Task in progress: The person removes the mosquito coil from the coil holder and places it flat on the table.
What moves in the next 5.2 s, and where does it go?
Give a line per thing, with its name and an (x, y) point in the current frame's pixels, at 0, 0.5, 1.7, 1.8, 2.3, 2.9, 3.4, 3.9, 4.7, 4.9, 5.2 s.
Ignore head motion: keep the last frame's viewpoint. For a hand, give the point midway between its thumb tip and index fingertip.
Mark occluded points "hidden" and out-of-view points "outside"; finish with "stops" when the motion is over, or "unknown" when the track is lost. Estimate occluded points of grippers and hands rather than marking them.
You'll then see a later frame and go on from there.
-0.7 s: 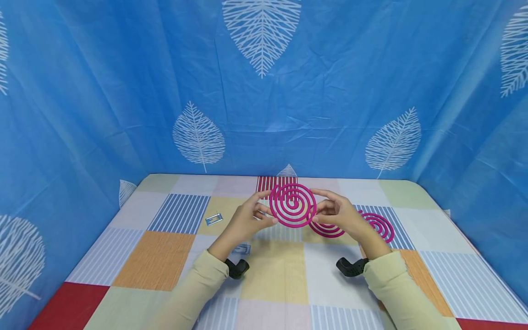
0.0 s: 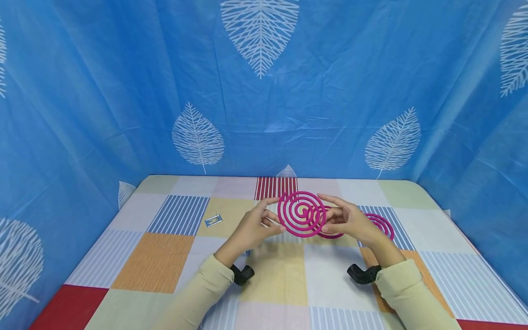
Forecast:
magenta spiral mosquito coil: (302, 214) (308, 221) (322, 238) (323, 240) (325, 246) (328, 253) (330, 258) (331, 259) stops
left hand: (285, 214) (290, 221) (305, 235) (305, 237) (307, 242) (309, 248) (312, 254) stops
right hand: (323, 211) (328, 220) (341, 234) (341, 236) (345, 242) (347, 246) (349, 252) (349, 255) (349, 258) (349, 257) (349, 253)

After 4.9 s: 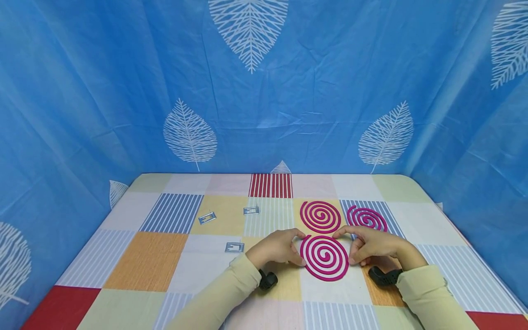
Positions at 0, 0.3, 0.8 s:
left hand: (307, 253) (306, 250) (303, 237)
right hand: (342, 253) (343, 248) (347, 240)

